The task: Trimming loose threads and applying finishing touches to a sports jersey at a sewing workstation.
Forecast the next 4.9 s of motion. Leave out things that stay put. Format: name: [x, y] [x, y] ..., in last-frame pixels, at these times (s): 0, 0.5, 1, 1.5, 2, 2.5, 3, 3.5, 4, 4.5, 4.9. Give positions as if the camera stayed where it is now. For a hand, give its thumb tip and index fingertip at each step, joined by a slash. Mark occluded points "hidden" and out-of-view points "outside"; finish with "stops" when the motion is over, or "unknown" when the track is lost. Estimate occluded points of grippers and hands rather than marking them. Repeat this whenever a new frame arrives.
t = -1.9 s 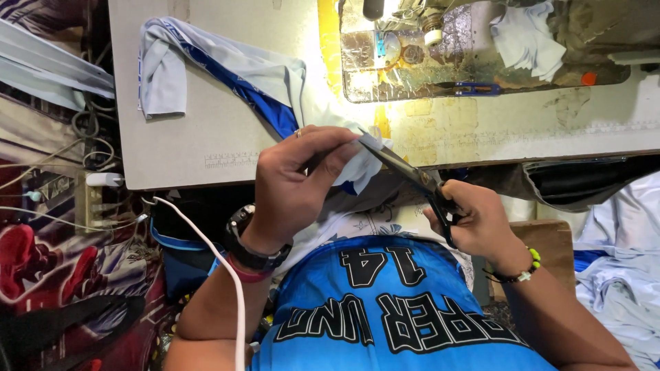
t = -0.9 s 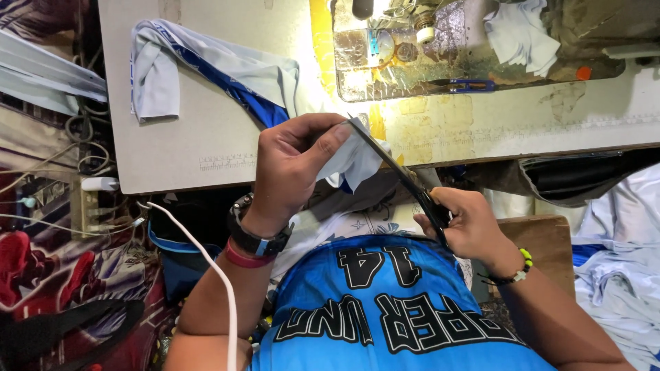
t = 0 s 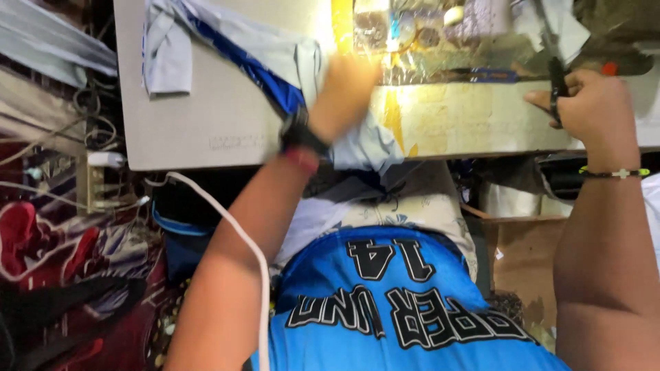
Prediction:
large black-handled scissors: [555, 64] [531, 49] [540, 51] stops
blue printed jersey with white reverse: [273, 77] [288, 92] [397, 165] [354, 141] [396, 144] [286, 135] [278, 126] [279, 130] [280, 129] [266, 88] [278, 90]
left hand: [369, 87]/[371, 102] [274, 64]/[272, 68] [361, 179]/[369, 156] [271, 78]/[274, 41] [377, 116]/[360, 84] [134, 99]/[75, 69] [340, 96]/[327, 64] [374, 108]/[357, 96] [345, 104]/[304, 60] [394, 82]/[374, 27] [399, 71]/[372, 18]
right hand: [527, 99]/[558, 104] [516, 91]/[547, 74] [472, 119]/[469, 115] [471, 109]/[477, 79] [455, 128]/[445, 93] [509, 205]/[500, 199] [439, 182]/[444, 194] [459, 192]/[465, 181] [471, 164]/[481, 154] [382, 158]/[394, 108] [473, 90]/[460, 83]

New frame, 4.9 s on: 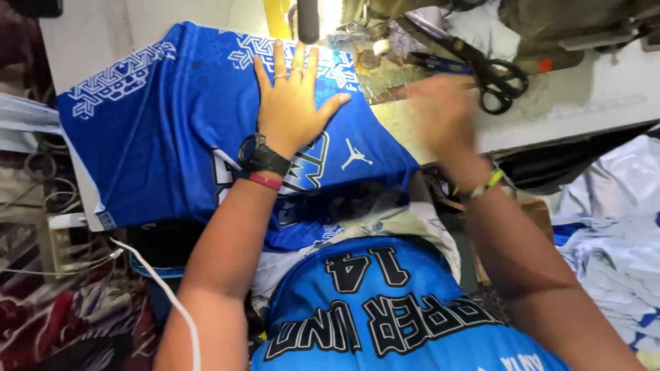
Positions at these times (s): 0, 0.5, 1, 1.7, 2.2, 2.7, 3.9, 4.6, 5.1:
blue printed jersey with white reverse: [232, 129] [229, 140] [219, 145] stops
long white fabric strip: hidden hidden [506, 21] [401, 182] [412, 179] [447, 200] [347, 196] [345, 188] [349, 190]
left hand: [348, 94]/[314, 46] [391, 155]/[381, 125] [389, 174]/[391, 149] [341, 264]/[340, 259] [287, 285]/[286, 275] [280, 255]/[269, 252] [343, 166]/[369, 162] [352, 126]/[343, 125] [343, 128]/[348, 121]
right hand: [422, 103]/[409, 97] [498, 33]/[503, 14] [529, 31]/[531, 41] [459, 89]/[437, 86] [592, 38]/[529, 16] [568, 114]/[563, 79] [370, 157]/[361, 148] [334, 182]/[339, 175] [338, 189]/[347, 185]

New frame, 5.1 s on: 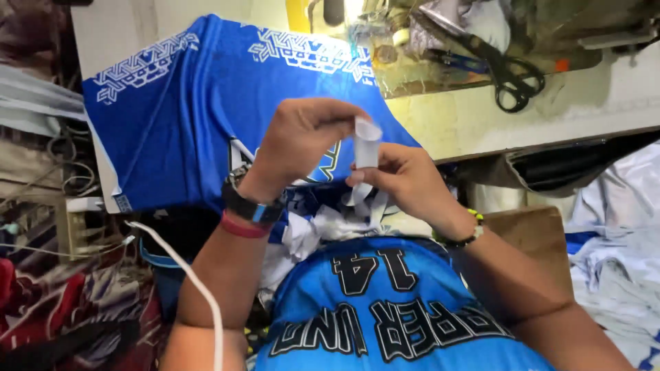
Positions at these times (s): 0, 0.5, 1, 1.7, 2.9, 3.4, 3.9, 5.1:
blue printed jersey with white reverse: [237, 113] [237, 113] [237, 113] [235, 103] [239, 114] [242, 114] [243, 108] [245, 102]
long white fabric strip: [364, 170] [363, 155] [360, 148] [365, 138] [368, 133] [369, 130] [365, 135] [366, 134]
left hand: [361, 106]/[366, 99] [358, 89]/[360, 85] [343, 74]/[336, 75] [349, 52]/[349, 47] [362, 70]/[358, 76] [364, 67]/[357, 66] [350, 75]/[352, 58] [358, 79]/[350, 55]
right hand: [352, 169]/[361, 165] [354, 157]/[353, 165] [358, 156]/[363, 145] [366, 123]/[366, 117] [368, 129]/[370, 98] [362, 133]/[371, 100] [356, 111]/[364, 77] [356, 105]/[361, 71]

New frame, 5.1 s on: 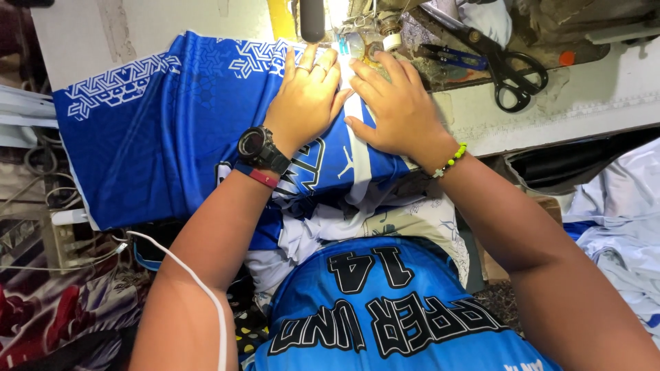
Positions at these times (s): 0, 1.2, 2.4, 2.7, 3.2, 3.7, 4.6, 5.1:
long white fabric strip: [359, 146] [358, 148] [360, 138] [358, 136] [338, 142] [304, 140] [356, 147] [356, 146]
left hand: [349, 89]/[340, 63] [351, 84]/[341, 59] [354, 91]/[341, 68] [351, 81]/[340, 52] [343, 117]/[329, 124] [311, 115]/[311, 121] [364, 191]/[370, 196] [366, 188]/[368, 197]
right hand: [348, 118]/[352, 81] [349, 114]/[353, 76] [567, 71]/[594, 39] [574, 72]/[613, 30] [380, 153]/[384, 154] [404, 193]/[408, 186] [441, 317]/[384, 302] [390, 140]/[394, 126]

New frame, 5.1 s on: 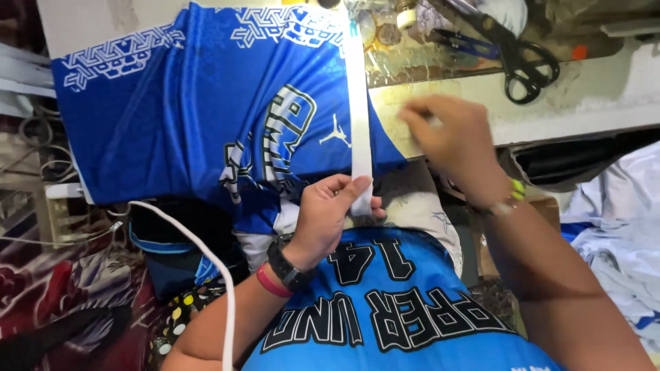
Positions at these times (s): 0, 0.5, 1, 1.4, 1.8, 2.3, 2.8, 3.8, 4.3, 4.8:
blue printed jersey with white reverse: [227, 108] [217, 113] [219, 113] [218, 111] [214, 112] [208, 106] [210, 95] [195, 83] [201, 84] [197, 77]
long white fabric strip: [360, 134] [404, 106] [367, 129] [373, 124] [365, 126] [361, 119] [356, 113] [350, 98] [351, 103] [340, 108]
left hand: [369, 177]/[369, 187] [382, 182]/[386, 147] [361, 89]/[357, 71] [366, 97]/[355, 72] [361, 104]/[349, 86] [350, 107]/[347, 99] [340, 56]/[344, 38] [345, 109]/[310, 102] [348, 137]/[346, 139] [319, 130]/[347, 153]
right hand: [395, 130]/[400, 115] [393, 84]/[388, 70] [376, 130]/[361, 133] [391, 129]/[372, 133] [380, 139]/[361, 138] [377, 142]/[362, 137] [366, 98]/[356, 91] [360, 130]/[351, 91] [363, 174]/[356, 137] [366, 174]/[356, 149]

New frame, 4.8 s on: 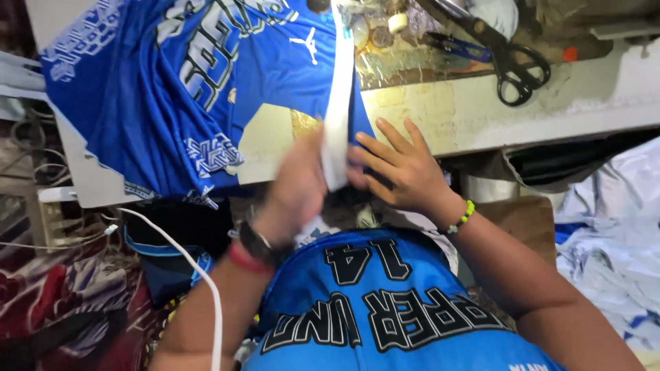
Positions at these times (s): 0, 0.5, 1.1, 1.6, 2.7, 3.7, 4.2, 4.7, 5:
blue printed jersey with white reverse: [196, 82] [198, 88] [200, 88] [198, 90] [202, 91] [190, 82] [182, 79] [188, 88] [185, 92]
long white fabric strip: [337, 113] [351, 123] [356, 126] [402, 94] [364, 117] [354, 112] [353, 112] [333, 104] [349, 117]
left hand: [317, 134]/[343, 158] [357, 178]/[358, 186] [365, 186]/[373, 190] [376, 183]/[381, 147] [357, 96]/[347, 81] [340, 65]/[340, 55] [337, 32]/[333, 18] [323, 123]/[328, 131] [343, 158]/[354, 165]
right hand: [362, 178]/[353, 154] [370, 166]/[369, 142] [377, 118]/[377, 97] [413, 64]/[395, 52] [379, 143]/[362, 138] [364, 116]/[354, 110] [363, 87]/[351, 79] [358, 155]/[361, 126] [371, 146]/[379, 120]

